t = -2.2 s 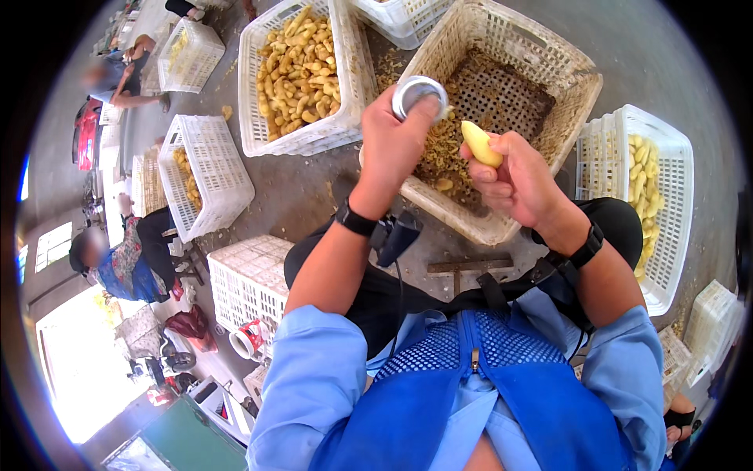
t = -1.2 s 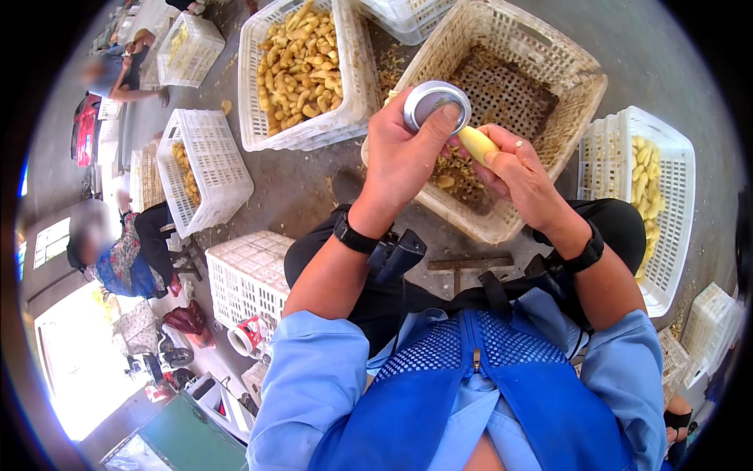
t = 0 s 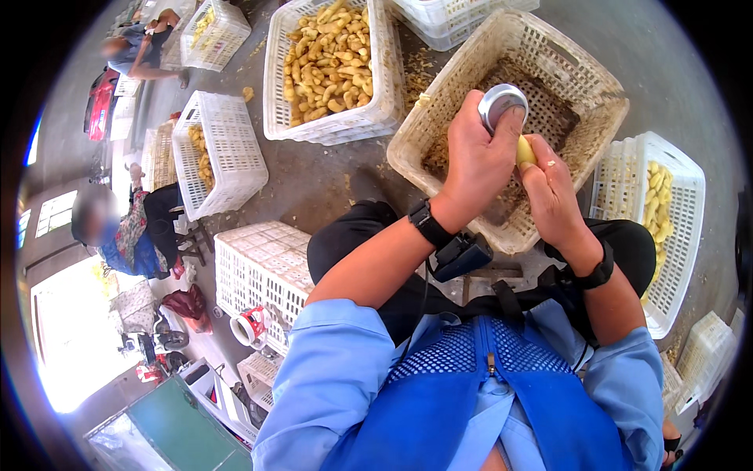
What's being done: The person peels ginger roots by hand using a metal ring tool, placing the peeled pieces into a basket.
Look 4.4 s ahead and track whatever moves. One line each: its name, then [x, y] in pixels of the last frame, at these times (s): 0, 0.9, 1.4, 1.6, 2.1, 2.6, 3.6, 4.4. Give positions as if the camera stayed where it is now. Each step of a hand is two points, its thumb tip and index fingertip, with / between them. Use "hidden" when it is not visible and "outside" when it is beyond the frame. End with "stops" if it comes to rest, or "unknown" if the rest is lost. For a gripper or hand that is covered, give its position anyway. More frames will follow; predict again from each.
round metal ring peeler: [504, 108] [487, 115] [486, 115] [488, 115] [490, 118] [490, 119] [498, 137] [490, 124]
elongated yellow ginger piece: [525, 153] [515, 151] [514, 149] [518, 150] [523, 148] [520, 147] [527, 149] [508, 161]
left hand: [517, 114]/[509, 110] [507, 118]/[500, 118] [503, 118]/[494, 119] [504, 120]/[495, 120] [506, 118]/[494, 121] [508, 121]/[496, 120] [517, 145]/[510, 133] [502, 131]/[498, 124]
right hand: [528, 162]/[511, 151] [522, 165]/[506, 158] [517, 156]/[503, 154] [521, 154]/[506, 156] [534, 143]/[507, 154] [531, 137]/[512, 149] [522, 158]/[511, 161] [508, 176]/[503, 177]

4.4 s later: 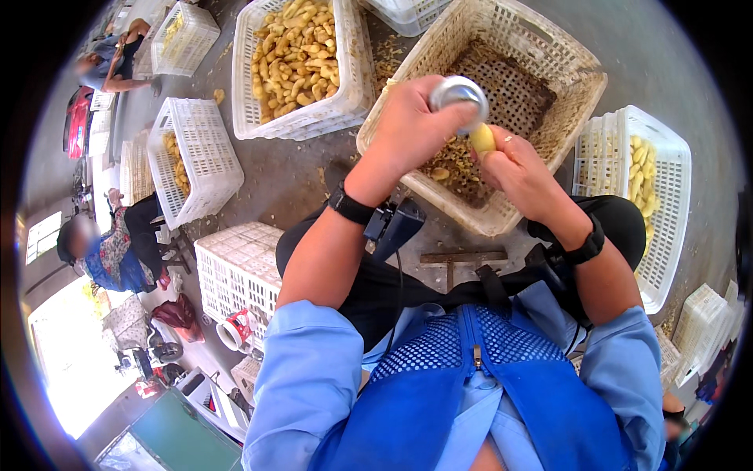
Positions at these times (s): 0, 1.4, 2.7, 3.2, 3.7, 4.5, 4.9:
round metal ring peeler: [459, 102] [446, 95] [428, 94] [442, 87] [429, 90] [450, 99] [425, 95]
elongated yellow ginger piece: [481, 140] [477, 128] [474, 117] [475, 124] [479, 119] [490, 133] [551, 116]
left hand: [471, 109]/[468, 103] [461, 95]/[457, 92] [445, 88]/[442, 85] [459, 88]/[451, 88] [447, 91]/[448, 86] [465, 100]/[464, 98] [443, 96]/[443, 93]
right hand: [482, 156]/[477, 157] [490, 128]/[473, 130] [481, 131]/[482, 115] [481, 135]/[480, 119] [501, 109]/[472, 121] [502, 115]/[477, 136] [568, 107]/[539, 113]

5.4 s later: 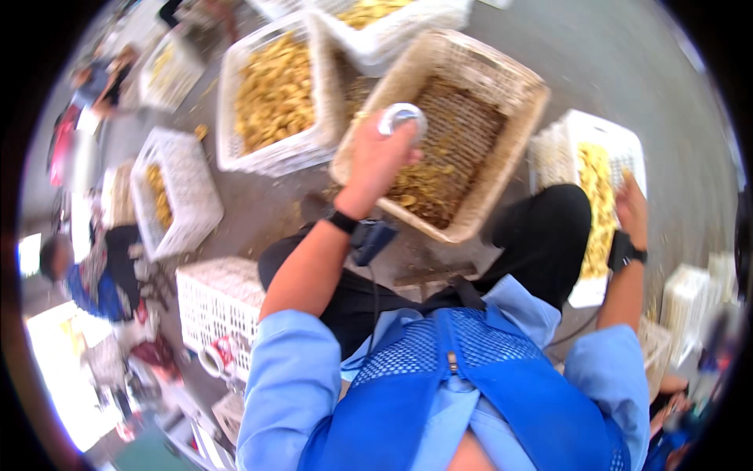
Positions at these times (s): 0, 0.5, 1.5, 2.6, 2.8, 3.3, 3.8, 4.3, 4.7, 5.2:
round metal ring peeler: [402, 124] [392, 111] [261, 139] [264, 147] [259, 131] [345, 99] [387, 122] [408, 129] [390, 119] [386, 111]
short stubby ginger piece: hidden hidden hidden hidden [274, 132] [374, 97] [419, 125] [436, 136] stops
left hand: [412, 123]/[412, 119] [403, 111]/[401, 109] [266, 139]/[263, 142] [268, 147]/[267, 151] [263, 129]/[266, 129] [348, 95]/[362, 95] [394, 121]/[404, 119] [419, 125]/[427, 133] [402, 115]/[405, 116] [400, 112]/[398, 112]
right hand: [627, 177]/[624, 179] [606, 135]/[603, 125] [472, 119]/[468, 112] [457, 138]/[450, 127] [447, 142]/[440, 132] [411, 147]/[410, 120] [423, 140]/[418, 123] [435, 141]/[427, 150] [435, 148]/[435, 148] [439, 148]/[446, 137]

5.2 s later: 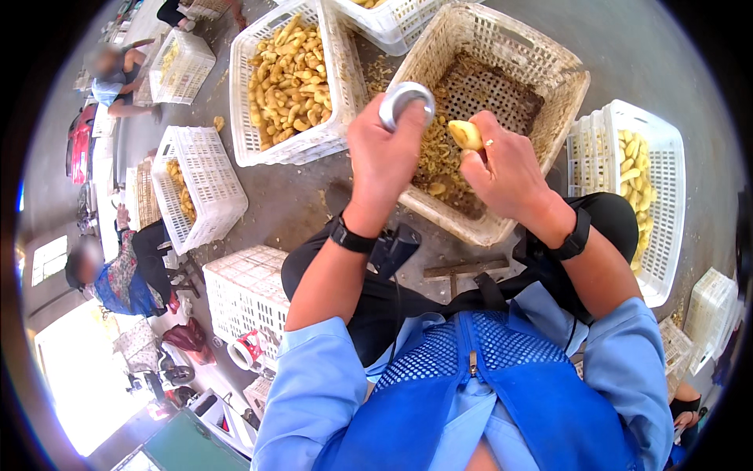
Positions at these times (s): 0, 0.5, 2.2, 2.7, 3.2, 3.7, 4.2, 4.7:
round metal ring peeler: [407, 107] [450, 127] [437, 122] [418, 113] [432, 125] [445, 130] [430, 118] [424, 116]
left hand: [424, 109]/[422, 107] [460, 127]/[458, 122] [443, 120]/[444, 115] [425, 111]/[431, 111] [449, 125]/[447, 124] [460, 134]/[452, 128] [442, 118]/[440, 115] [435, 114]/[431, 114]
right hand: [471, 152]/[478, 138] [469, 154]/[479, 140] [476, 150]/[473, 143] [472, 154]/[473, 136] [465, 154]/[471, 144] [466, 155]/[475, 147] [467, 139]/[469, 154] [485, 124]/[472, 149]

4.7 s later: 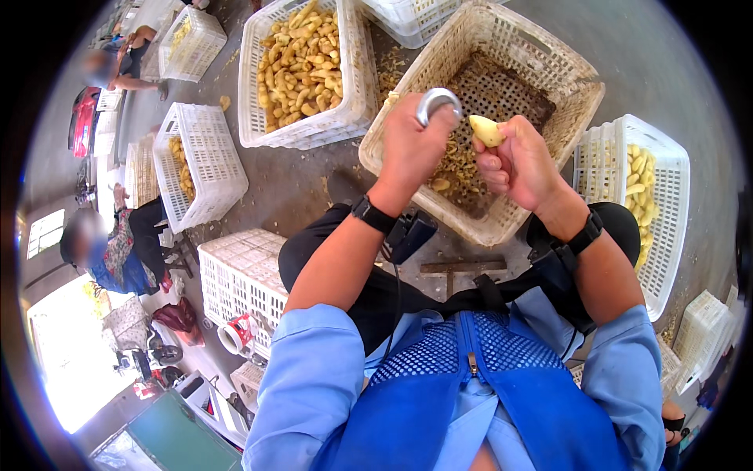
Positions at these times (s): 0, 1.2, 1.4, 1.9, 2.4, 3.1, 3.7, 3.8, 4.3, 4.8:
round metal ring peeler: [439, 110] [443, 101] [447, 106] [433, 103] [435, 100] [444, 98] [454, 112] [412, 99] [418, 97] [420, 89]
left hand: [450, 109]/[446, 108] [460, 97]/[460, 103] [457, 101]/[455, 101] [449, 103]/[449, 108] [450, 95]/[453, 98] [462, 96]/[464, 98] [454, 110]/[449, 107] [429, 101]/[428, 100] [436, 96]/[429, 92] [435, 89]/[435, 89]
right hand: [500, 124]/[484, 147] [478, 138]/[466, 141] [481, 138]/[469, 139] [483, 142]/[484, 124] [478, 137]/[480, 109] [487, 136]/[468, 144] [485, 138]/[480, 147] [491, 135]/[486, 144] [492, 142]/[490, 139] [484, 143]/[485, 131]

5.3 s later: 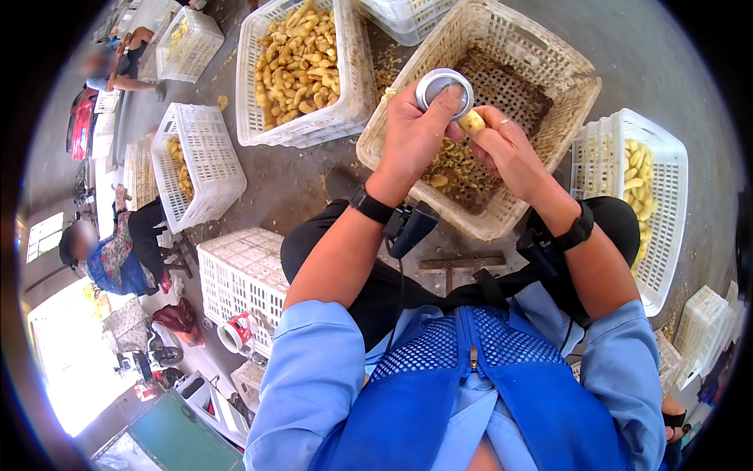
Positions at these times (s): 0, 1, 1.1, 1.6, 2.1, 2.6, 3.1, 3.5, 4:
round metal ring peeler: [445, 94] [432, 91] [454, 104] [436, 95] [427, 94] [434, 93] [449, 99] [436, 103] [444, 100]
left hand: [459, 90]/[466, 96] [443, 90]/[445, 89] [466, 102]/[466, 102] [451, 96]/[452, 94] [444, 92]/[443, 92] [447, 89]/[451, 90] [465, 96]/[464, 100] [446, 102]/[440, 99] [451, 97]/[449, 97]
right hand: [477, 131]/[465, 125] [488, 128]/[477, 125] [484, 130]/[477, 126] [483, 130]/[478, 121] [479, 138]/[479, 122] [468, 130]/[460, 120] [476, 137]/[469, 139] [482, 137]/[476, 137] [481, 138]/[479, 125]

